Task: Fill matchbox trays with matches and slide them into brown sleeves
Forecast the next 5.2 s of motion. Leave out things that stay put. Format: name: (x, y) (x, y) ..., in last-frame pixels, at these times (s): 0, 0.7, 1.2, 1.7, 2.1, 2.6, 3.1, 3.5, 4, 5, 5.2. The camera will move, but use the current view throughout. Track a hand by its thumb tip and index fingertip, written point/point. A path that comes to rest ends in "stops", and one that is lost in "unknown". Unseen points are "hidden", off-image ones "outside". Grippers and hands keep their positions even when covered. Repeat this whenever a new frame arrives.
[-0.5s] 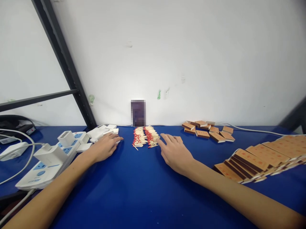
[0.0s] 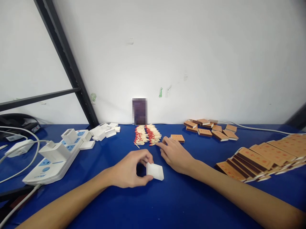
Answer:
red-tipped match: hidden (157, 151) (157, 172) hidden hidden hidden hidden hidden hidden hidden hidden
red-tipped match: (137, 145) (147, 150) (155, 153) (160, 176) hidden hidden hidden hidden hidden hidden hidden
red-tipped match: hidden hidden hidden hidden (138, 147) (148, 152) hidden hidden hidden hidden hidden
red-tipped match: hidden hidden hidden hidden hidden hidden hidden (139, 146) (139, 146) (159, 156) (159, 154)
left hand: (152, 178)/(151, 167) (150, 145)/(149, 145) (149, 155)/(149, 157) (151, 159)/(148, 162) (136, 148)/(137, 147) (146, 151)/(145, 153) (154, 160)/(151, 161) (133, 145)/(131, 147) (134, 147)/(134, 146) (156, 154)/(152, 158) (162, 158)/(155, 155)
right hand: (161, 148)/(156, 146) (161, 148)/(161, 152) (165, 164)/(166, 171) (165, 154)/(162, 154) (161, 149)/(162, 154) (167, 164)/(165, 167) (167, 178)/(157, 164) (166, 173)/(158, 163) (164, 183)/(154, 166) (159, 144)/(157, 145) (158, 145)/(158, 148)

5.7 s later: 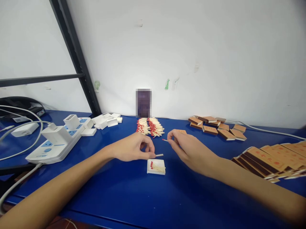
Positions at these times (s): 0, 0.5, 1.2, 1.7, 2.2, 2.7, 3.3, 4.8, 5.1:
red-tipped match: hidden hidden hidden (144, 137) (153, 147) hidden hidden hidden hidden
left hand: (155, 157)/(152, 158) (140, 143)/(137, 147) (138, 137)/(138, 138) (143, 136)/(141, 138) (148, 149)/(145, 150) (154, 169)/(151, 167) (154, 161)/(148, 155) (141, 138)/(144, 137) (142, 136)/(142, 136)
right hand: (171, 139)/(172, 145) (160, 158)/(163, 165) (162, 158)/(155, 161) (160, 160)/(154, 158) (162, 164)/(156, 163) (164, 162)/(161, 167) (160, 171)/(159, 166) (160, 137)/(160, 139) (167, 159)/(170, 162)

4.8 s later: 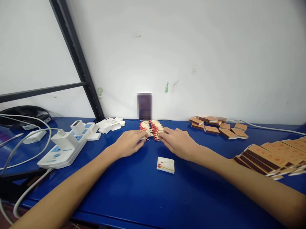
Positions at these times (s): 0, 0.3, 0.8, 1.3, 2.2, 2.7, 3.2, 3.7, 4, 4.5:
red-tipped match: (147, 139) (148, 140) (158, 145) hidden hidden hidden hidden hidden hidden hidden
red-tipped match: hidden hidden hidden hidden hidden hidden hidden (145, 139) (145, 139) (163, 155)
left hand: (144, 140)/(147, 140) (145, 138)/(145, 138) (155, 144)/(155, 146) (151, 144)/(151, 145) (161, 166)/(161, 160) (160, 170)/(157, 158) (162, 173)/(155, 159) (141, 138)/(140, 139) (143, 138)/(142, 140) (158, 156)/(157, 157)
right hand: (163, 139)/(163, 141) (171, 160)/(174, 162) (171, 149)/(175, 153) (166, 139)/(162, 140) (181, 155)/(183, 158) (170, 157)/(169, 156) (170, 155)/(173, 159) (165, 151)/(169, 152) (166, 140)/(167, 141) (162, 138)/(160, 140)

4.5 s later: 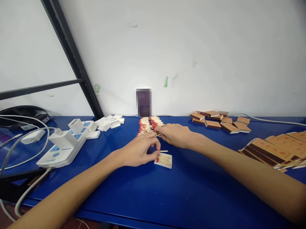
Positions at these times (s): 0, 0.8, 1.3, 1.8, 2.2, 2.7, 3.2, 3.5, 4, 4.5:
left hand: (158, 152)/(157, 153) (141, 136)/(139, 138) (145, 138)/(143, 140) (159, 159)/(159, 160) (163, 149)/(158, 152) (160, 149)/(161, 154) (161, 157)/(160, 152) (164, 170)/(174, 163) (165, 173)/(159, 155) (161, 171)/(151, 156)
right hand: (162, 135)/(160, 136) (160, 138)/(160, 140) (166, 153)/(172, 156) (177, 148)/(169, 148) (178, 146)/(180, 149) (169, 149)/(169, 150) (176, 141)/(172, 143) (176, 139)/(177, 146) (168, 151)/(174, 156) (165, 146)/(163, 149)

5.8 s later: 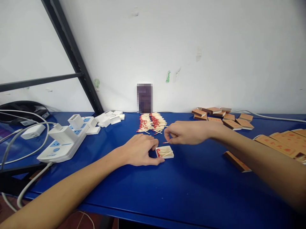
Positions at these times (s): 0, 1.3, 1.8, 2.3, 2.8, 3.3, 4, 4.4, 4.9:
left hand: (165, 161)/(151, 152) (162, 155)/(150, 149) (162, 156)/(154, 146) (162, 156)/(155, 146) (163, 157)/(150, 150) (163, 160)/(151, 151) (162, 164)/(149, 154) (161, 162)/(149, 152) (161, 162)/(149, 152)
right hand: (171, 142)/(172, 145) (165, 145)/(167, 145) (164, 146)/(168, 148) (167, 146)/(163, 142) (165, 149)/(164, 151) (164, 137)/(163, 140) (165, 134)/(167, 136) (166, 145)/(169, 147) (166, 137)/(168, 140)

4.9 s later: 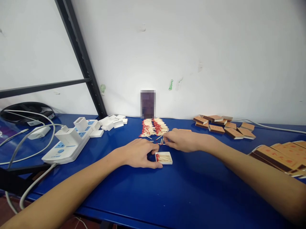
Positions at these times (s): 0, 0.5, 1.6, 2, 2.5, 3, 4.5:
white matchbox tray: (164, 158) (164, 157) (165, 159) (165, 159) (165, 161) (165, 162) (167, 165)
red-tipped match: (160, 144) (165, 149) hidden hidden hidden hidden hidden
left hand: (163, 168)/(152, 157) (163, 167)/(152, 156) (164, 169)/(157, 157) (165, 167)/(160, 154) (160, 154)/(162, 158) (160, 156)/(163, 160) (164, 156)/(160, 160)
right hand: (168, 143)/(171, 146) (172, 150)/(174, 152) (171, 154)/(173, 158) (172, 153)/(172, 155) (171, 157)/(173, 162) (171, 160)/(171, 163) (179, 165)/(175, 170)

